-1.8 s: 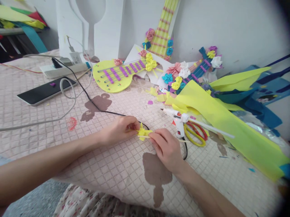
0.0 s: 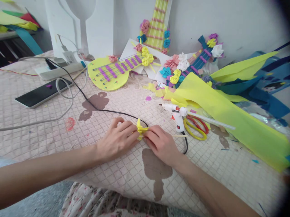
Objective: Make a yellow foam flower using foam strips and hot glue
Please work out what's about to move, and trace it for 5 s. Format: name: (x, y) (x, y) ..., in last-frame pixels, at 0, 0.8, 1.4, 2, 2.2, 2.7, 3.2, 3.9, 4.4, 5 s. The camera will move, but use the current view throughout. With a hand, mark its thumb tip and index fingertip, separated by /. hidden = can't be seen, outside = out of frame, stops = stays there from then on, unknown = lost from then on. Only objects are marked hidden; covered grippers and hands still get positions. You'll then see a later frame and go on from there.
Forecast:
left hand: (140, 138)/(137, 137) (140, 136)/(138, 137) (135, 131)/(137, 126) (133, 131)/(133, 128) (131, 131)/(134, 128) (132, 129)/(134, 128) (132, 128)/(134, 128) (142, 140)/(137, 138) (140, 138)/(135, 139) (139, 138)/(136, 139)

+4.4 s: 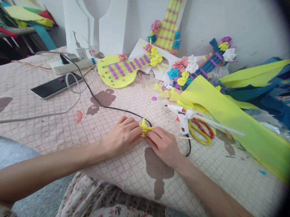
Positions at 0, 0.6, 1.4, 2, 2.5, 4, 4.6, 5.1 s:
thin wooden skewer: (163, 137) (162, 136) (162, 135) (162, 137) (163, 139) (211, 139) hidden hidden
left hand: (144, 136)/(139, 137) (144, 136)/(140, 137) (143, 136)/(140, 138) (143, 136)/(142, 137) (143, 135)/(140, 138) (140, 135)/(140, 137) stops
right hand: (148, 138)/(146, 138) (149, 138)/(145, 137) (149, 138)/(144, 138) (148, 138)/(145, 139) (149, 138)/(146, 140) (213, 151)/(212, 147) (186, 124)/(182, 120) (188, 130)/(187, 121)

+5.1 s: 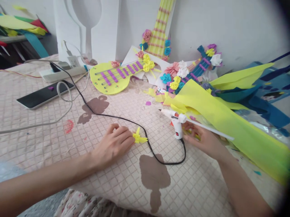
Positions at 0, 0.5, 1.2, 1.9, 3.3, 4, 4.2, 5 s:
white hot glue gun: (176, 120) (185, 123) (166, 143) (164, 144) (179, 129) (175, 124) stops
right hand: (183, 134)/(181, 125) (177, 132)/(176, 133) (165, 154)/(164, 151) (164, 154)/(162, 153) (175, 139)/(173, 138) (177, 137)/(177, 129) (188, 137)/(192, 142) (142, 142)/(144, 136)

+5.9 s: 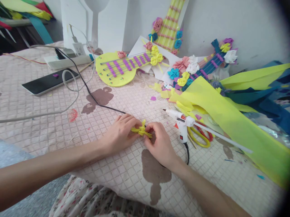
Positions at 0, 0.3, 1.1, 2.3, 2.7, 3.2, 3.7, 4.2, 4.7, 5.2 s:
yellow foam flower: (142, 130) (142, 130) (142, 130) (144, 113) stops
left hand: (139, 133)/(141, 130) (140, 132)/(141, 129) (138, 131)/(141, 126) (141, 116)/(144, 109) (139, 115)/(143, 107) (139, 115)/(143, 107) (139, 115)/(143, 104) (141, 114)/(144, 103) stops
right hand: (147, 136)/(146, 132) (149, 137)/(148, 131) (152, 135)/(152, 132) (155, 136)/(152, 136) (153, 136)/(150, 136) (153, 137)/(150, 137) (155, 142)/(150, 140) (156, 145)/(157, 149) (184, 153)/(193, 157) (176, 128)/(177, 129)

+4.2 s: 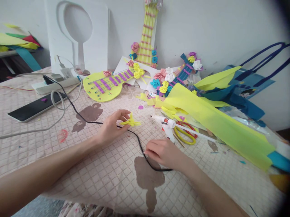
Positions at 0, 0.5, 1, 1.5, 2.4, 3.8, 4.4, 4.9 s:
yellow foam flower: (131, 122) (131, 122) (132, 123) (133, 124) (144, 150) (142, 152) stops
thin wooden skewer: (179, 140) (179, 140) (179, 140) (179, 140) (165, 122) (164, 135) (151, 134) (149, 135)
white hot glue gun: (167, 125) (167, 125) (165, 122) (138, 96) (137, 100) stops
left hand: (129, 124)/(130, 114) (129, 125)/(131, 114) (130, 126)/(131, 115) (129, 128)/(130, 114) (138, 153)/(145, 140) (139, 155)/(147, 140) stops
right hand: (146, 151)/(148, 154) (172, 153)/(181, 156) (163, 132)/(165, 132) (140, 106)/(142, 106) (170, 127)/(170, 127) (155, 135)/(158, 137) (150, 147)/(149, 143) (148, 147)/(149, 146)

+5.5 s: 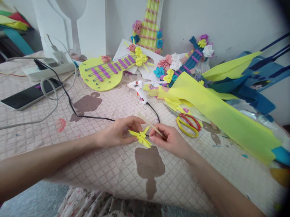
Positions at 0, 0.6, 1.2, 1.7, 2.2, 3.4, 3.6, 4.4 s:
yellow foam flower: (142, 137) (141, 137) (143, 132) (142, 135) (143, 132) (143, 131) stops
thin wooden skewer: (152, 126) (144, 130) (146, 127) (143, 130) (147, 129) (146, 128) (146, 127) (148, 126)
left hand: (140, 140)/(145, 127) (139, 140)/(144, 125) (141, 142)/(143, 120) (140, 133)/(140, 117) (135, 124)/(132, 129) (139, 130)/(137, 133) (138, 129)/(136, 132) (130, 116)/(130, 125)
right hand: (150, 138)/(152, 138) (149, 143)/(149, 145) (150, 139)/(151, 141) (149, 140)/(151, 144) (150, 138)/(152, 142) (150, 137)/(151, 142) (150, 137)/(151, 141) (150, 136)/(151, 140)

